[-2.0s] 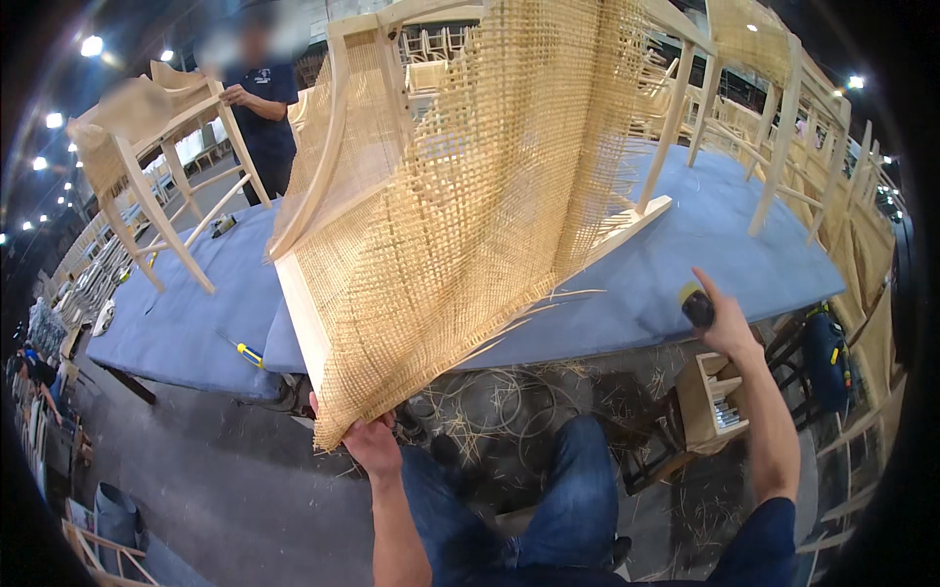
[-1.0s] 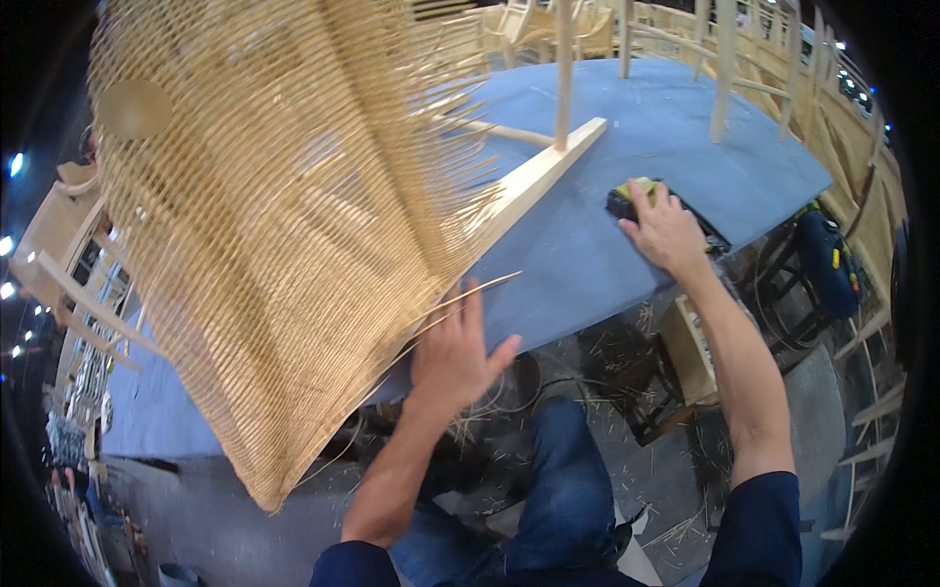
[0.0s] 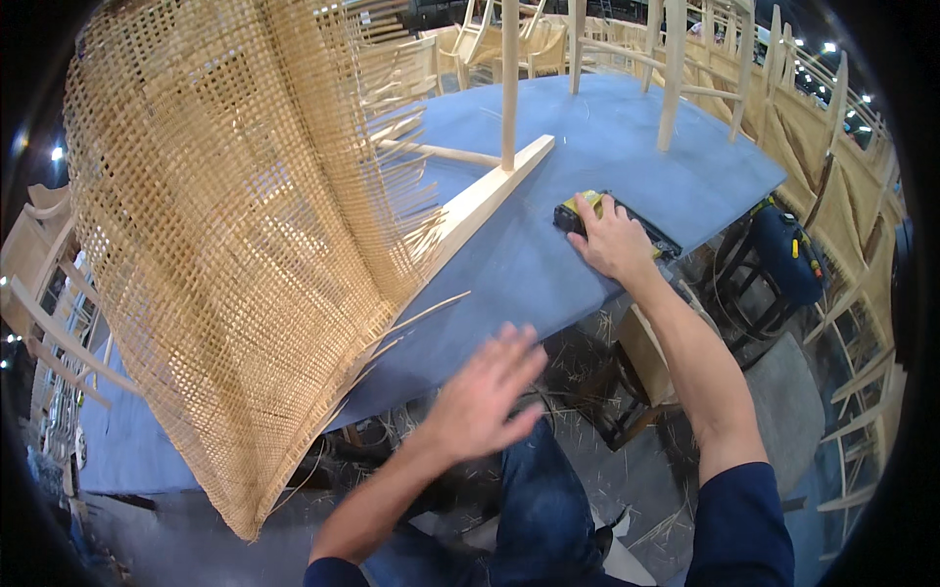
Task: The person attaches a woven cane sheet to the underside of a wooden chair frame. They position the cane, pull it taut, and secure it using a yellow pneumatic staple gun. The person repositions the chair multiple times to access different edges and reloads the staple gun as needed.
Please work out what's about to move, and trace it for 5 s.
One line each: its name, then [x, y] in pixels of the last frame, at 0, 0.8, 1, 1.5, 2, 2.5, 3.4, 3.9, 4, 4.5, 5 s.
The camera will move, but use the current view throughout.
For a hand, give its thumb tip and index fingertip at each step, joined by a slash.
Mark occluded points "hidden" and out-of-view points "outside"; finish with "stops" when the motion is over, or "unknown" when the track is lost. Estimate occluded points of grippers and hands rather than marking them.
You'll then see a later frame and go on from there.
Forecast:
wooden chair with woven cane sheet: [264, 227] [264, 227] [264, 227] [264, 227] [264, 227] [264, 227] [264, 227] [251, 192] [262, 179] [223, 181] [92, 214]
left hand: [534, 410]/[537, 353] [600, 394]/[600, 345] [551, 275]/[522, 235] [606, 338]/[588, 279] [581, 293]/[558, 247] [603, 449]/[616, 416] [298, 547]/[294, 510] unknown
right hand: [576, 236]/[583, 198] [572, 240]/[579, 201] [574, 237]/[580, 197] [577, 237]/[582, 197] [575, 237]/[583, 197] [571, 236]/[577, 195] [577, 229]/[580, 188] [380, 372]/[349, 367] [371, 367]/[334, 366] [354, 386]/[320, 362] [365, 385]/[341, 325]

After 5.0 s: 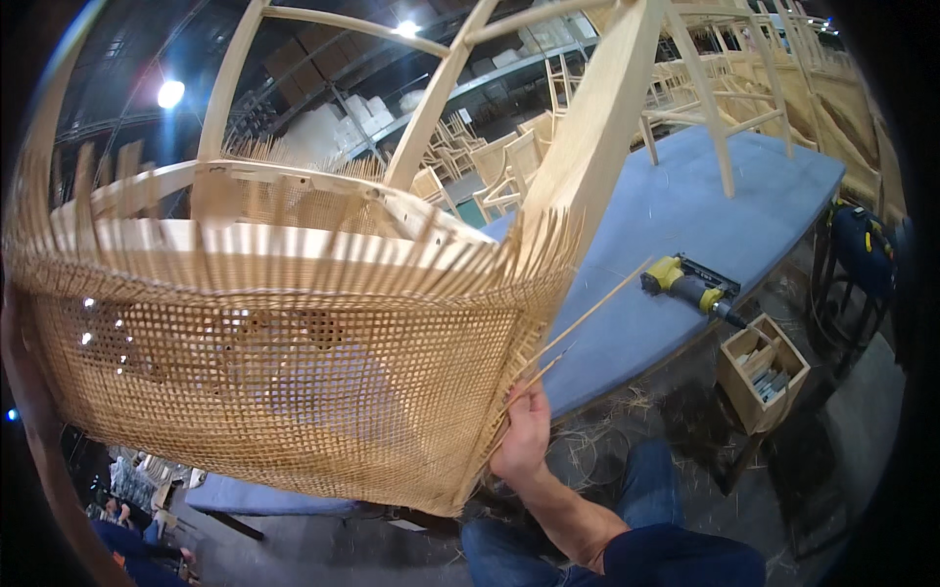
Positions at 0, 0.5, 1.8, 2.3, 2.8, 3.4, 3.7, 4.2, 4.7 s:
wooden chair with woven cane sheet: [323, 286] [398, 277] [439, 344] [430, 336] [428, 335] [450, 320] [453, 318] [445, 338] [462, 337]
right hand: [517, 379]/[505, 351] [574, 291]/[573, 245] [574, 286]/[572, 256] [528, 289]/[521, 258] [516, 302]/[506, 284] [560, 294]/[547, 279] [689, 386]/[684, 370] [638, 391]/[627, 382] [661, 402]/[646, 392]

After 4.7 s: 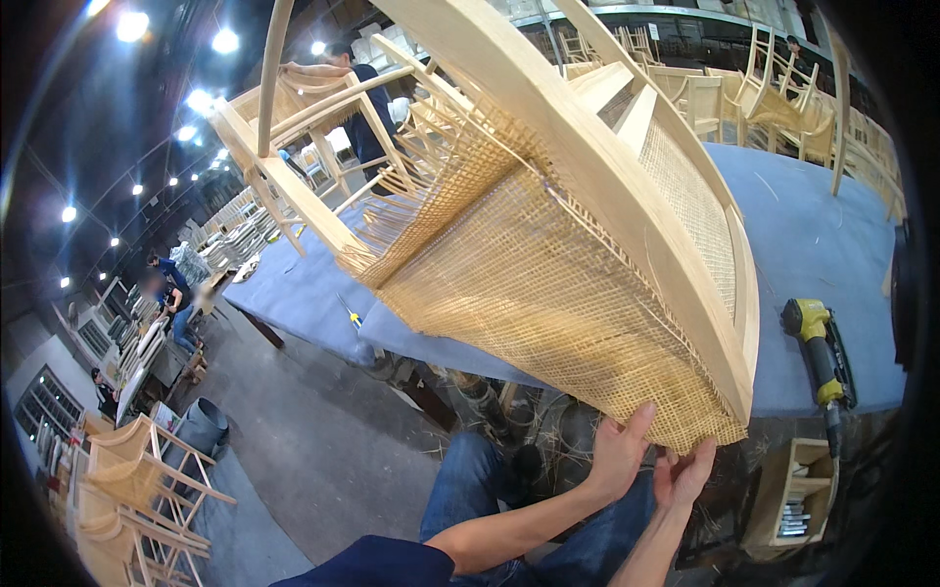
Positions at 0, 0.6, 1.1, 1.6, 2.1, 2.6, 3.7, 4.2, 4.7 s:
wooden chair with woven cane sheet: [543, 220] [534, 223] [528, 229] [529, 235] [526, 239] [531, 240] [548, 231] [559, 238] [573, 248]
yellow pneumatic staple gun: [817, 349] [817, 349] [817, 349] [817, 349] [817, 349] [817, 349] [825, 364] [694, 472] [685, 473]
left hand: [649, 405]/[652, 389] [652, 398]/[654, 388] [641, 415]/[643, 398] [661, 407]/[659, 395] [656, 405]/[660, 388] [651, 414]/[651, 407] [673, 399]/[680, 388] [663, 399]/[669, 387] [670, 409]/[685, 399]
right hand: [710, 436]/[703, 410] [684, 421]/[696, 400] [681, 428]/[689, 404] [688, 432]/[687, 403] [686, 429]/[689, 404] [678, 436]/[680, 419] [818, 360]/[836, 317] [665, 476]/[734, 428] [658, 468]/[730, 422]

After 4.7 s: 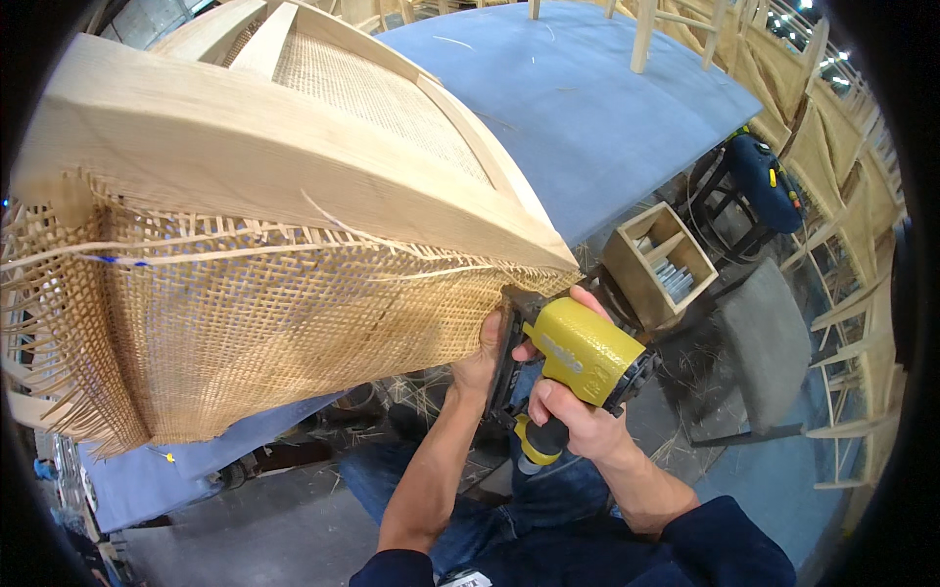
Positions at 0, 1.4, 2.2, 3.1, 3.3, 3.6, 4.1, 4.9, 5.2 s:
wooden chair with woven cane sheet: [279, 242] [223, 214] [211, 238] [252, 250] [259, 246] [258, 247] [268, 261] [246, 206] [239, 208]
yellow pneumatic staple gun: [573, 367] [588, 408] [550, 401] [512, 412] [525, 405] [520, 398] [515, 403] [609, 397] [603, 387]
left hand: [499, 318]/[505, 295] [432, 376]/[396, 339] [384, 333]/[353, 306] [383, 360]/[354, 338] [389, 360]/[361, 336] [386, 359]/[355, 333] [388, 355]/[377, 332] [411, 304]/[378, 279] [443, 331]/[429, 298]
right hand: [542, 385]/[575, 289] [563, 449]/[590, 340] [527, 446]/[550, 330] [479, 447]/[520, 328] [485, 441]/[527, 326] [475, 430]/[515, 314] [474, 429]/[506, 313] [578, 443]/[623, 313] [570, 435]/[617, 303]

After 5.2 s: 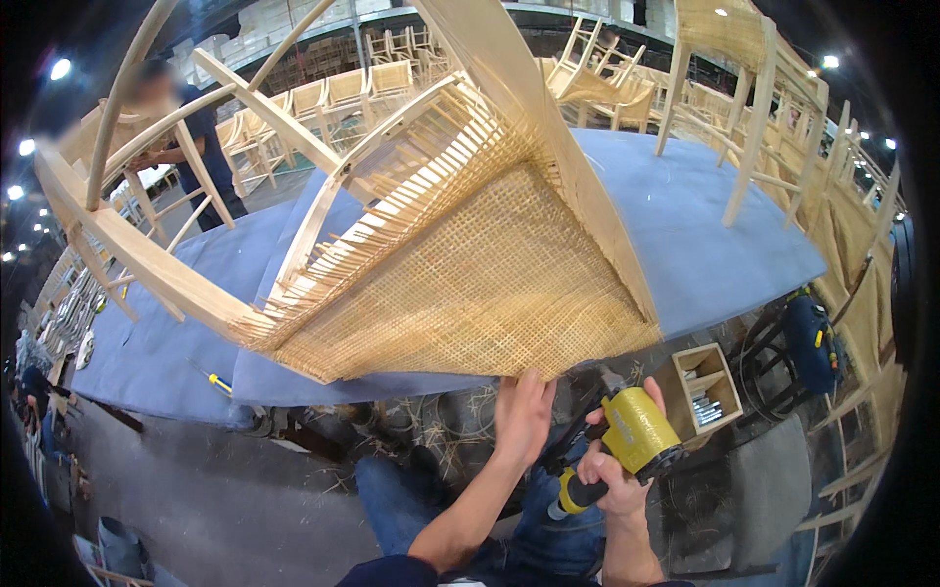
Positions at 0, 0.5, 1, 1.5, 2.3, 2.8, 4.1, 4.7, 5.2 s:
wooden chair with woven cane sheet: [433, 227] [445, 232] [471, 244] [467, 256] [467, 266] [438, 242] [403, 259] [386, 269] [385, 264]
yellow pneumatic staple gun: [627, 437] [571, 440] [554, 420] [545, 398] [540, 401] [532, 417] [465, 414] [448, 410] [450, 428]
left hand: [531, 372]/[525, 350] [464, 341]/[455, 321] [459, 353]/[450, 331] [464, 355]/[455, 338] [458, 355]/[456, 341] [455, 338]/[447, 324] [415, 360]/[421, 351] [394, 348]/[403, 347] [373, 426]/[362, 404]
right hand: [597, 458]/[653, 382] [532, 466]/[579, 384] [519, 444]/[568, 361] [512, 425]/[558, 341] [508, 421]/[546, 339] [501, 439]/[538, 366] [440, 440]/[463, 356] [424, 428]/[454, 352] [426, 451]/[446, 376]

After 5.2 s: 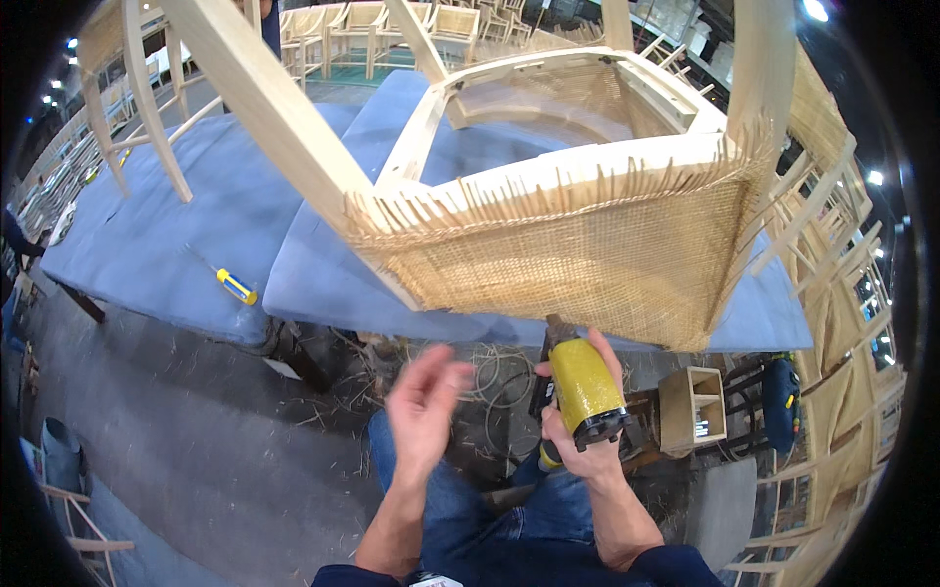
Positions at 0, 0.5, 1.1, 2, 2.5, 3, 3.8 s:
wooden chair with woven cane sheet: [551, 198] [541, 201] [548, 200] [553, 204] [569, 201] [546, 186] [683, 201]
yellow pneumatic staple gun: [580, 389] [527, 373] [498, 361] [495, 368] [495, 359] [590, 440] [609, 440]
left hand: [465, 375]/[444, 347] [470, 294]/[359, 249] [465, 294]/[358, 245] [466, 294]/[362, 244] [464, 290]/[367, 244] [432, 286]/[390, 255] unknown
right hand: [545, 411]/[585, 334] [501, 394]/[534, 313] [477, 381]/[506, 303] [469, 386]/[509, 307] [479, 378]/[502, 304] [568, 456]/[592, 390] [608, 445]/[616, 402]

